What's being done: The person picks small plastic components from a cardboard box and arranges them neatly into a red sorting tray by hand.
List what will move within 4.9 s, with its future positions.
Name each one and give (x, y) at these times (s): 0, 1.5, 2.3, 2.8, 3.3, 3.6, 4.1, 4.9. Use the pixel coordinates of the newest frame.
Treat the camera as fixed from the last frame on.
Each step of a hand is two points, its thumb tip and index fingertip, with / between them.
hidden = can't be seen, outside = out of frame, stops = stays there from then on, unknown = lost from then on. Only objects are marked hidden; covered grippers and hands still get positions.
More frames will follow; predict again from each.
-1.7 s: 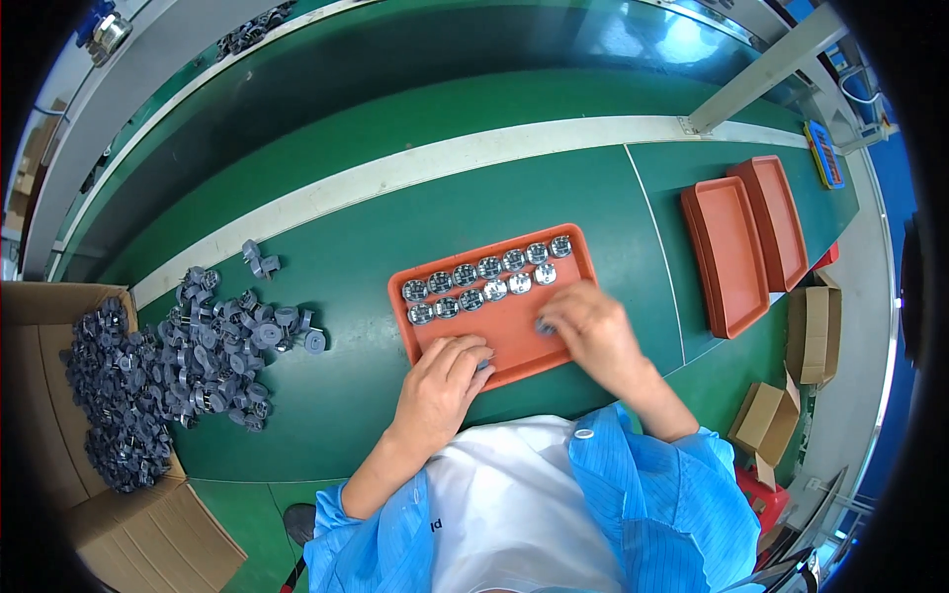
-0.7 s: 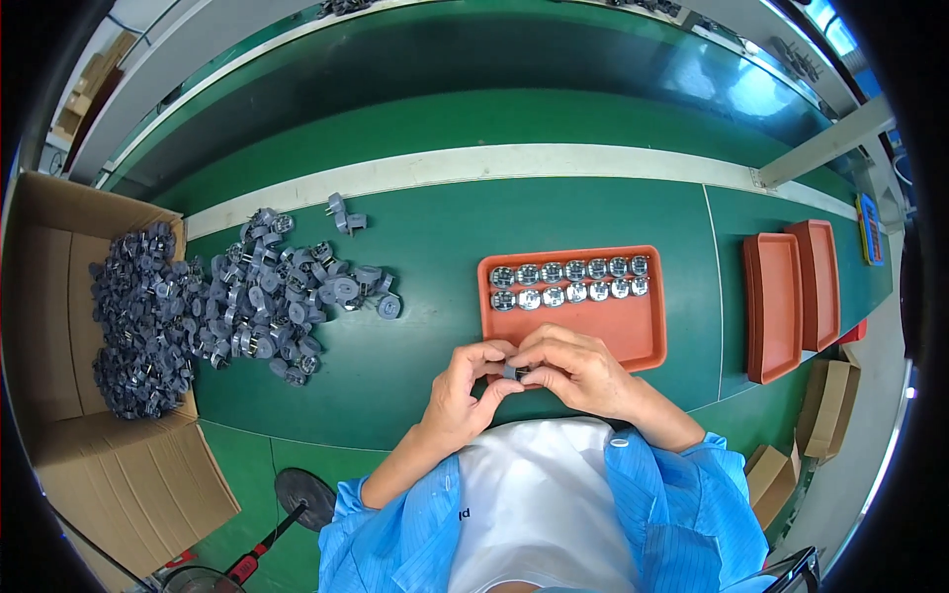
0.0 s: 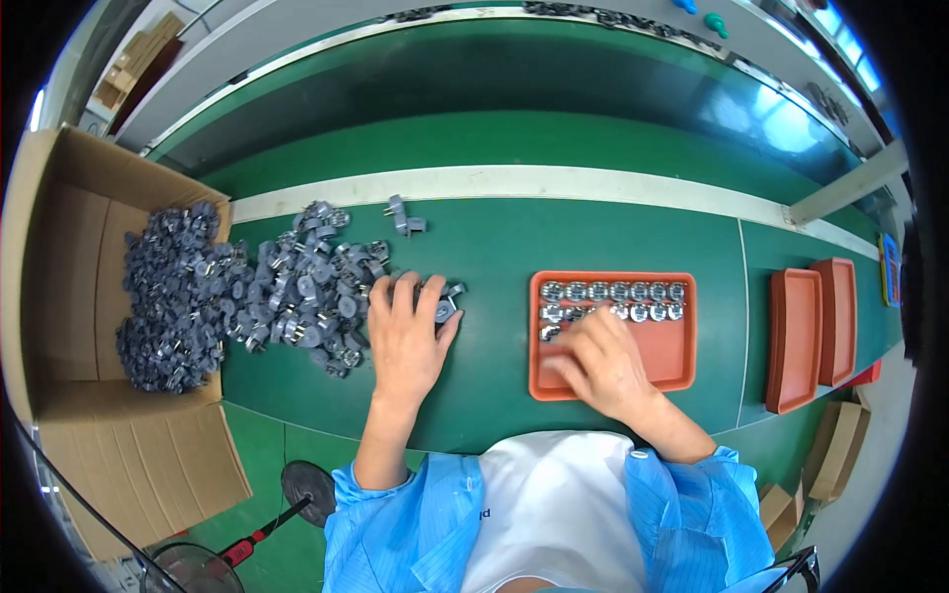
grey plastic component with metal pins: (550, 334) (557, 294) stops
grey plastic component with metal pins: hidden (525, 339) (596, 327) (598, 318) (576, 297) stops
grey plastic component with metal pins: hidden hidden (565, 339) (562, 337) (556, 323) (554, 312) stops
left hand: (453, 319)/(436, 276) (524, 350)/(514, 321) (561, 354)/(558, 322) (558, 351)/(554, 331) (556, 341)/(555, 331) (557, 331)/(556, 323) (421, 212)/(385, 178) (543, 357)/(565, 348)
right hand: (553, 364)/(561, 346) (537, 356)/(528, 322) (610, 333)/(605, 323) (605, 333)/(607, 317) (587, 314)/(586, 305) (587, 314)/(585, 304) (592, 313)/(587, 303) (578, 364)/(582, 340)

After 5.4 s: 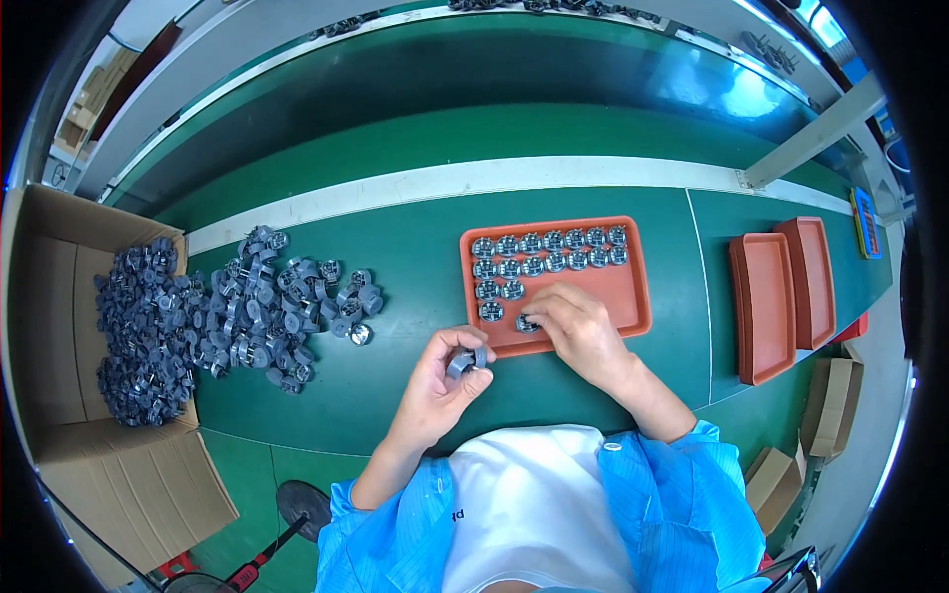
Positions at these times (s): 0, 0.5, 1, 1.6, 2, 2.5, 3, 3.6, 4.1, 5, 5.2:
grey plastic component with metal pins: hidden hidden (492, 375) (497, 374) (501, 341) (491, 333) stops
grey plastic component with metal pins: (461, 363) (463, 356) (474, 377) (467, 386) (450, 366) (466, 366) (526, 333) (519, 330) stops
grey plastic component with metal pins: hidden hidden hidden hidden hidden hidden hidden hidden hidden (398, 410) (483, 424)
left hand: (488, 370)/(481, 336) (479, 364)/(478, 334) (498, 379)/(482, 360) (497, 386)/(493, 366) (450, 371)/(465, 350) (482, 380)/(462, 345) (415, 343)/(369, 322) (390, 328)/(367, 312) (384, 334)/(377, 322) (378, 342)/(384, 327) (408, 337)/(428, 326)
right hand: (534, 319)/(532, 312) (506, 359)/(497, 335) (501, 388)/(492, 363) (503, 383)/(501, 367) (513, 335)/(516, 328) (496, 359)/(500, 341) (539, 332)/(538, 326) (525, 336)/(526, 327) (522, 343)/(523, 336) (522, 366)/(524, 352) (482, 400)/(479, 384)

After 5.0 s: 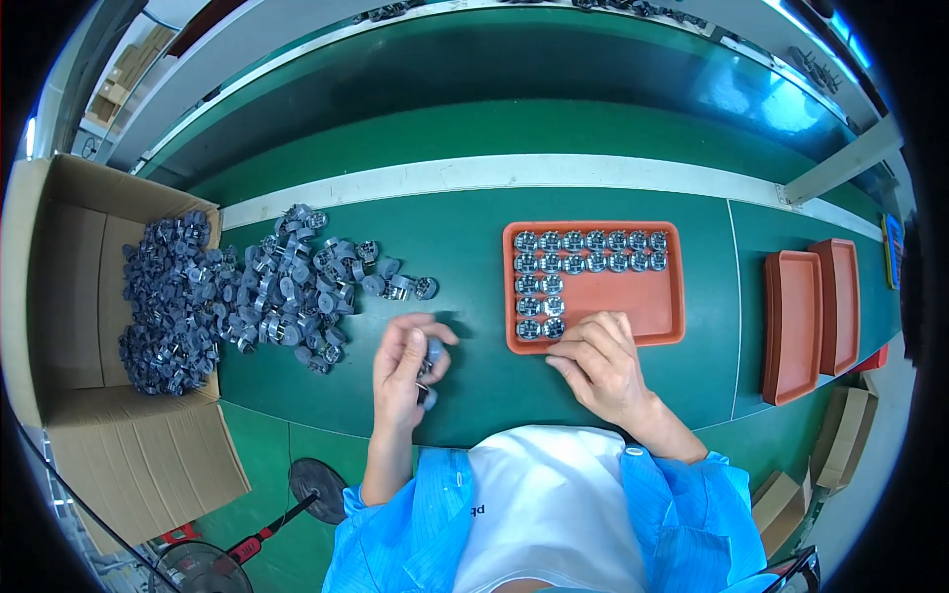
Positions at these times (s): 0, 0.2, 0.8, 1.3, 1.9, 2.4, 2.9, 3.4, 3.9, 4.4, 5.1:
grey plastic component with metal pins: (426, 397) (509, 418) (530, 392) (547, 368) (571, 281) stops
grey plastic component with metal pins: hidden hidden hidden hidden (522, 362) (538, 364) (574, 305) stops
grey plastic component with metal pins: hidden hidden hidden hidden (503, 347) (531, 381) (512, 353) (535, 408) (575, 325) stops
grey plastic component with metal pins: hidden hidden hidden hidden (506, 367) (516, 386) (499, 378) (501, 375) (503, 370) (554, 359) (597, 278)
left hand: (411, 328)/(418, 314) (442, 326)/(463, 316) (491, 363)/(494, 357) (539, 385)/(540, 358) (536, 381)/(523, 326) (550, 399)/(535, 372) (524, 369)/(521, 326) (541, 414)/(555, 353) (508, 382)/(518, 328) (525, 386)/(517, 316) (456, 325)/(437, 309)
right hand: (553, 362)/(556, 349) (510, 394)/(509, 378) (549, 423)/(533, 416) (553, 366)/(557, 358) (574, 294)/(575, 283) (545, 373)/(542, 362) (585, 304)/(582, 293) (553, 410)/(540, 397) (580, 322)/(584, 313) (565, 354)/(572, 349) (599, 288)/(602, 274)

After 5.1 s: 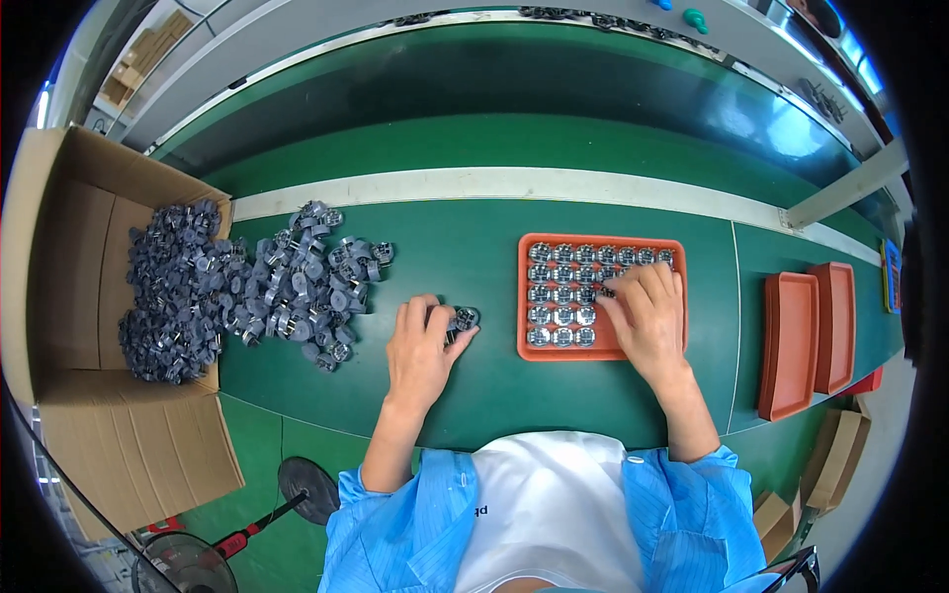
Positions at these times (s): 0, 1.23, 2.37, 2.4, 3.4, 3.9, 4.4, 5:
grey plastic component with metal pins: hidden (611, 336) (603, 316) (603, 316) (605, 304) (592, 300) (611, 244) (635, 286)
grey plastic component with metal pins: hidden (534, 394) (612, 343) (611, 343) (606, 336) stops
left hand: (465, 331)/(449, 314) (515, 401)/(521, 379) (559, 399)/(564, 367) (559, 399)/(565, 366) (557, 331)/(555, 322) (577, 288)/(564, 306) (587, 214)/(583, 238) (364, 134)/(356, 116)
right hand: (608, 301)/(612, 288) (612, 337)/(614, 334) (620, 343)/(618, 334) (622, 343)/(618, 334) (620, 298)/(627, 294) (593, 295)/(605, 287) (620, 241)/(630, 241) (643, 281)/(651, 277)

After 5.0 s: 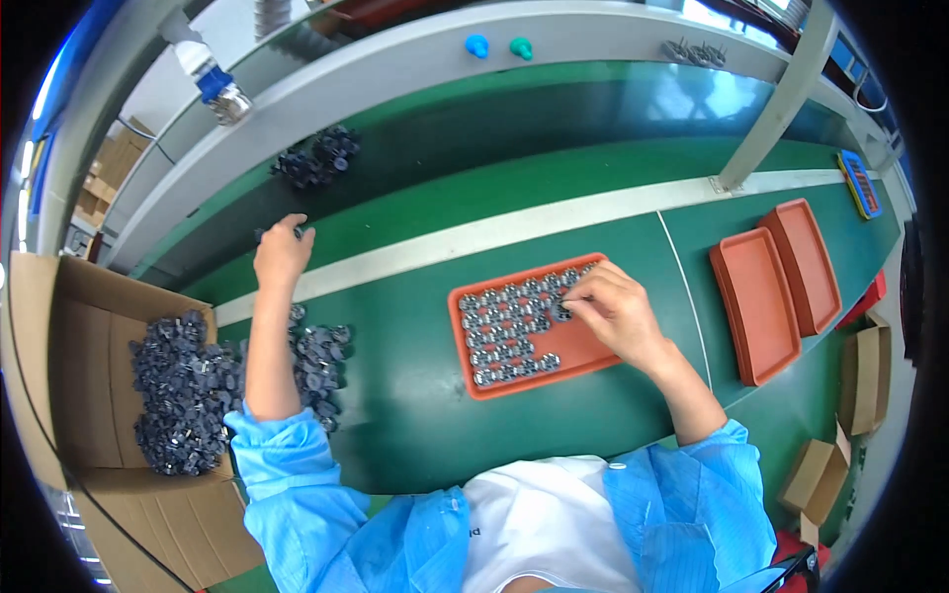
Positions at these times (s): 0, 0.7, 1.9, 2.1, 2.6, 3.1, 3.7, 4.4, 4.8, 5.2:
grey plastic component with metal pins: (562, 310) (550, 344) stops
grey plastic component with metal pins: hidden hidden (518, 435) (525, 434) (528, 422) (533, 438) (551, 364) (565, 317) stops
grey plastic component with metal pins: hidden hidden hidden hidden hidden hidden (515, 399) (526, 407) (541, 446) (575, 337)
grey plastic component with metal pins: hidden hidden hidden hidden hidden hidden (498, 407) (511, 416) (518, 438) (491, 406)
left hand: (312, 231)/(303, 216) (477, 420)/(477, 369) (529, 455)/(532, 394) (514, 441)/(543, 413) (524, 443)/(539, 399) (509, 415)/(534, 393) (520, 412)/(525, 389) (544, 414)/(524, 373) (532, 444)/(550, 388) (507, 416)/(501, 390)
right hand: (573, 302)/(578, 297) (560, 341)/(556, 335) (530, 445)/(525, 437) (535, 442)/(530, 436) (546, 432)/(541, 425) (553, 434)/(546, 435) (561, 358)/(564, 352) (540, 415)/(527, 398) (541, 437)/(539, 425) (583, 332)/(587, 328)

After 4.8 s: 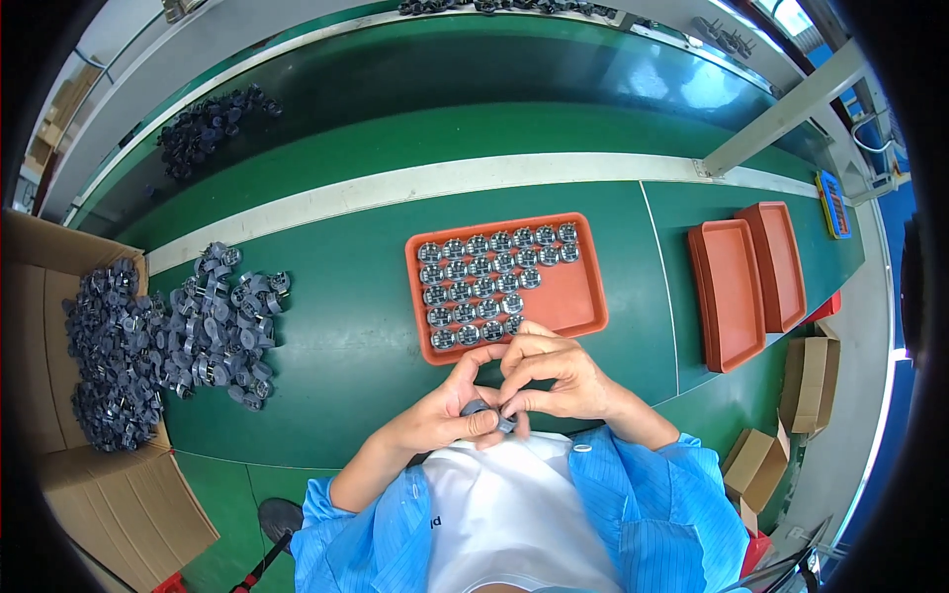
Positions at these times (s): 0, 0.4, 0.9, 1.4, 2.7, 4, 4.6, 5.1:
grey plastic component with metal pins: (504, 421) (539, 299) (524, 298) stops
grey plastic component with metal pins: (476, 409) (444, 373) (487, 392) (553, 324) (524, 319) stops
handful of grey plastic components: hidden hidden hidden hidden (300, 315) (366, 359) (372, 378) (431, 368)
grey plastic component with metal pins: hidden hidden hidden hidden hidden hidden (532, 296) (542, 273)
left hand: (498, 421)/(514, 356) (466, 386)/(460, 356) (501, 397)/(488, 376) (332, 306)/(280, 275) (281, 302)/(282, 286) (325, 379)/(350, 342) (318, 385)/(347, 352) (378, 346)/(424, 338)
right hand: (505, 412)/(504, 398) (549, 295)/(554, 291) (493, 392)/(502, 375) (570, 319)/(573, 313) (586, 272)/(599, 239) (402, 432)/(388, 392) (537, 296)/(531, 289) (547, 271)/(552, 262)

